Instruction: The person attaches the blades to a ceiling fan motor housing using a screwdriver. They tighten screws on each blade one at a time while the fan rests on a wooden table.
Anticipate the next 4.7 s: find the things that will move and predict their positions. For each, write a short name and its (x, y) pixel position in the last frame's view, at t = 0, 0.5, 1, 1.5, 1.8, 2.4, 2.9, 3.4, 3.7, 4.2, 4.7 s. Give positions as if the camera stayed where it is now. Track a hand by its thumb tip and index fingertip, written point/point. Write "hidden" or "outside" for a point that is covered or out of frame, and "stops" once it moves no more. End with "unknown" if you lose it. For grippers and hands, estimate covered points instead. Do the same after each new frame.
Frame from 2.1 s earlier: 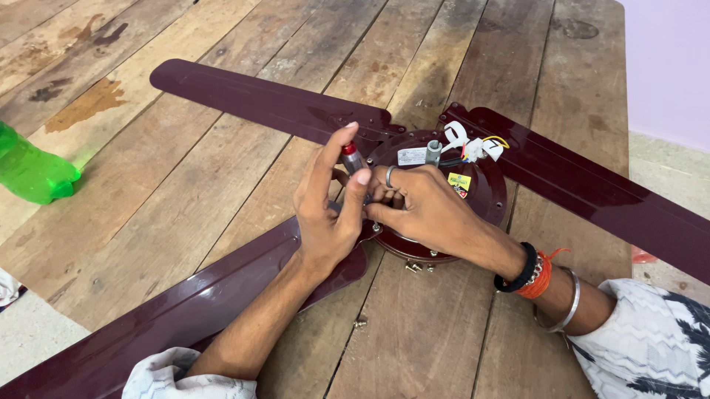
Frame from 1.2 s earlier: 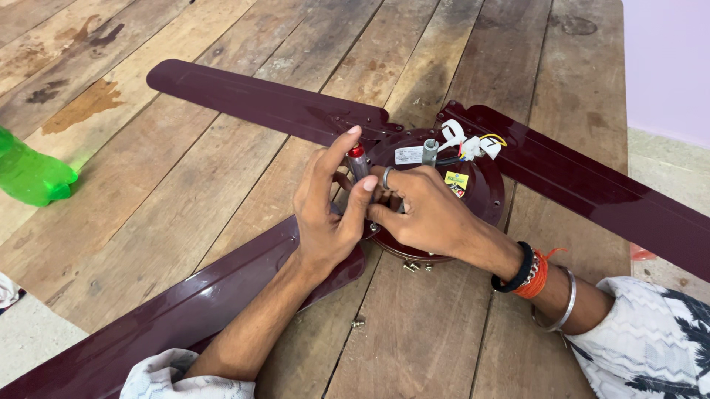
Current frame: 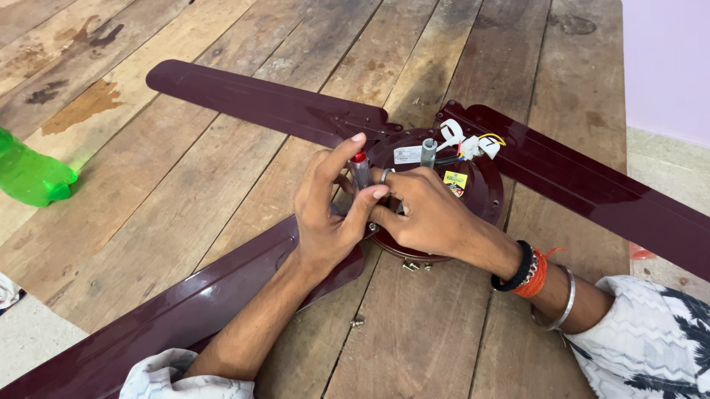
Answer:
left hand: (388, 187)/(358, 139) (389, 189)/(357, 139) (376, 177)/(354, 135) (373, 174)/(352, 131) (379, 178)/(357, 136) (380, 180)/(355, 137) (369, 174)/(348, 134) (362, 177)/(348, 138) (357, 177)/(352, 139) (367, 178)/(357, 137) (376, 181)/(360, 139)

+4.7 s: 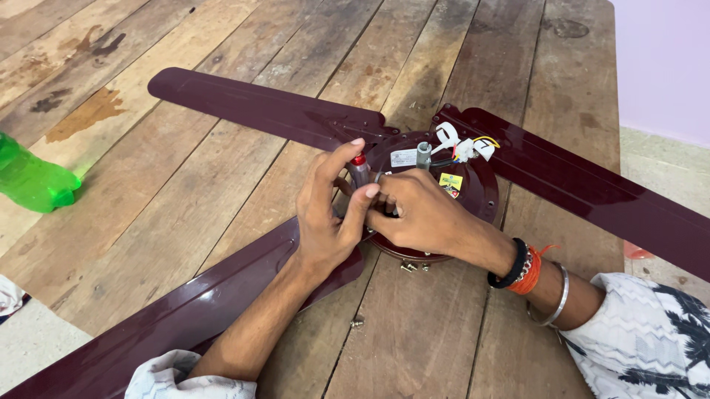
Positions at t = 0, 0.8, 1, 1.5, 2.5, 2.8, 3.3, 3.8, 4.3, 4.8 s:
screwdriver with red cap: (361, 177) (358, 177) (358, 176) (355, 174) (351, 178) (351, 177) (355, 179) (400, 176) (494, 133) (466, 157)
left hand: (373, 183)/(356, 143) (382, 187)/(344, 145) (379, 184)/(346, 145) (368, 178)/(349, 139) (363, 180)/(341, 131) (364, 179)/(343, 134) (346, 176)/(343, 136) (349, 176)/(340, 135) (346, 161)/(351, 149) (355, 180)/(367, 160)
right hand: (369, 212)/(380, 206) (369, 211)/(366, 201) (365, 210)/(370, 202) (362, 210)/(363, 199) (359, 212)/(364, 196) (361, 211)/(360, 198) (360, 213)/(365, 198) (383, 209)/(378, 191) (442, 148)/(443, 141) (423, 162)/(425, 157)

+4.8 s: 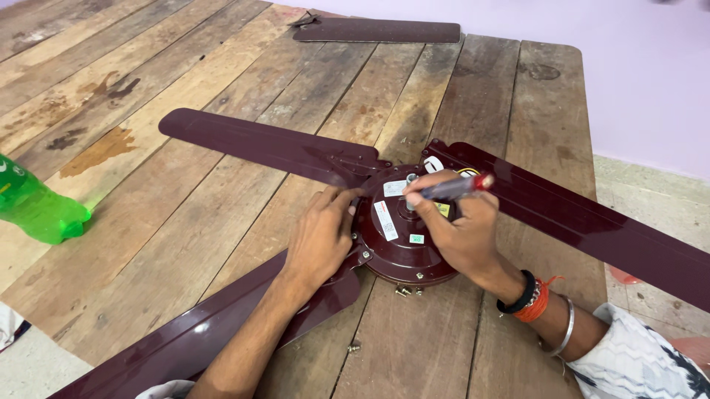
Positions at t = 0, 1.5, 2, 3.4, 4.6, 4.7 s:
screwdriver with red cap: (449, 188) (505, 166) (517, 143) (495, 187) (530, 212) (527, 204)
maroon fan blade: (584, 224) (584, 224) (584, 224) (622, 240) (663, 296) (667, 296)
left hand: (351, 210)/(361, 191) (354, 213)/(361, 193) (354, 211)/(364, 192) (365, 221)/(383, 203) (414, 271)/(444, 247) (414, 269)/(444, 248)
right hand: (411, 193)/(413, 188) (459, 156)/(464, 150) (490, 144)/(499, 139) (481, 194)/(501, 163) (511, 207)/(549, 206) (504, 201)/(541, 195)

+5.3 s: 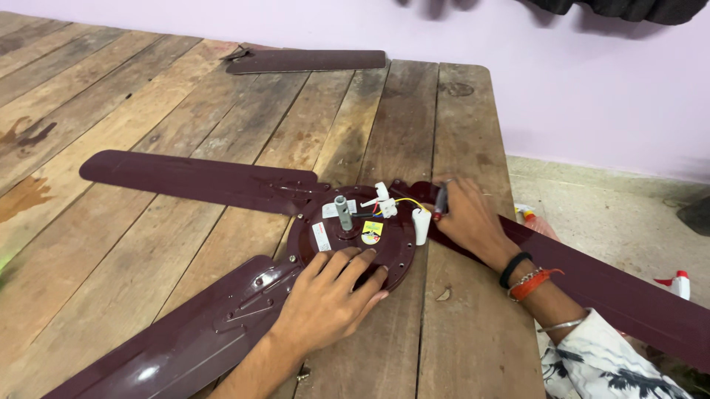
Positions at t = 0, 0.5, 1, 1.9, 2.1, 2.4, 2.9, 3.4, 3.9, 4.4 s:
screwdriver with red cap: (440, 201) (428, 199) (453, 169) (445, 229) (445, 243) (461, 252) (469, 266) (478, 269) (462, 255) (458, 247)
maroon fan blade: (577, 274) (577, 271) (566, 274) (549, 276) (553, 277) (564, 282) (560, 284) (544, 283) (570, 287) (567, 283)
left hand: (383, 296)/(379, 270) (388, 300)/(381, 270) (388, 298)/(382, 270) (391, 283)/(382, 257) (391, 284)/(380, 251) (391, 283)/(388, 235) (393, 279)/(399, 228) (400, 284)/(429, 204) (387, 283)/(415, 205) (389, 283)/(410, 214)
right hand: (423, 208)/(439, 182) (409, 212)/(417, 183) (425, 180)/(444, 154) (418, 250)/(417, 210) (418, 267)/(415, 225) (435, 274)/(429, 231) (443, 290)/(437, 246) (448, 296)/(443, 249) (436, 277)/(435, 236) (432, 264)/(432, 226)

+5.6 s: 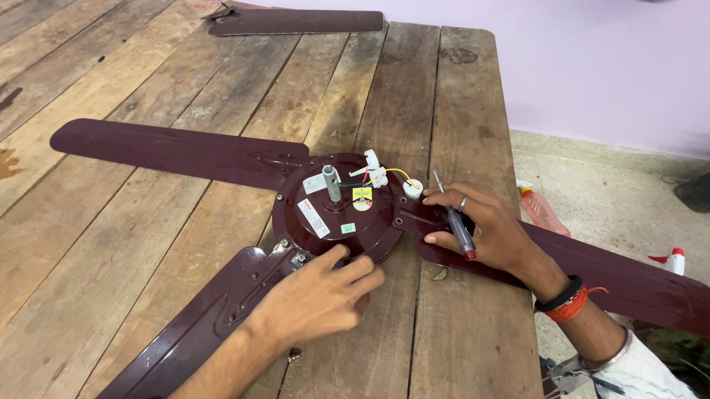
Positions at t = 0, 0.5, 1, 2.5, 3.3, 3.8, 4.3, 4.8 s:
left hand: (332, 311)/(330, 310) (330, 310)/(327, 311) (338, 306)/(360, 290) (324, 325)/(333, 309) (392, 226)/(393, 214) (391, 226)/(400, 213) (378, 233)/(400, 221) (379, 238)/(403, 225)
right hand: (426, 243)/(428, 204) (427, 244)/(428, 204) (427, 242)/(429, 204) (427, 244)/(429, 204) (435, 245)/(434, 204) (431, 245)/(428, 204) (431, 245)/(428, 204) (433, 257)/(426, 207)

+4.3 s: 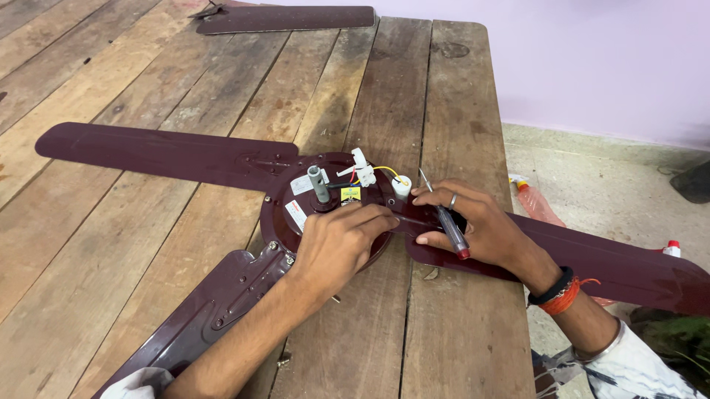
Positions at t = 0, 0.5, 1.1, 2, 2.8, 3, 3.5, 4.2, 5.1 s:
screwdriver with red cap: (448, 224) (447, 227) (450, 238) (450, 234) (477, 163) (465, 151) (431, 180) (420, 181) (424, 175)
maroon fan blade: (557, 256) (557, 258) (559, 251) (560, 242) (552, 244) stops
left hand: (367, 233)/(389, 221) (367, 239)/(391, 225) (367, 236)/(389, 223) (370, 239)/(388, 224) (371, 236)/(386, 221) (376, 224)/(378, 214) (375, 225)/(378, 210) (366, 215)/(371, 192) (444, 183)/(432, 146)
right hand: (421, 245)/(417, 203) (423, 257)/(415, 206) (449, 271)/(417, 209) (449, 271)/(413, 206) (441, 167)/(427, 167) (440, 162)/(421, 163) (404, 198)/(399, 188) (400, 206)/(388, 199) (398, 211)/(401, 195)

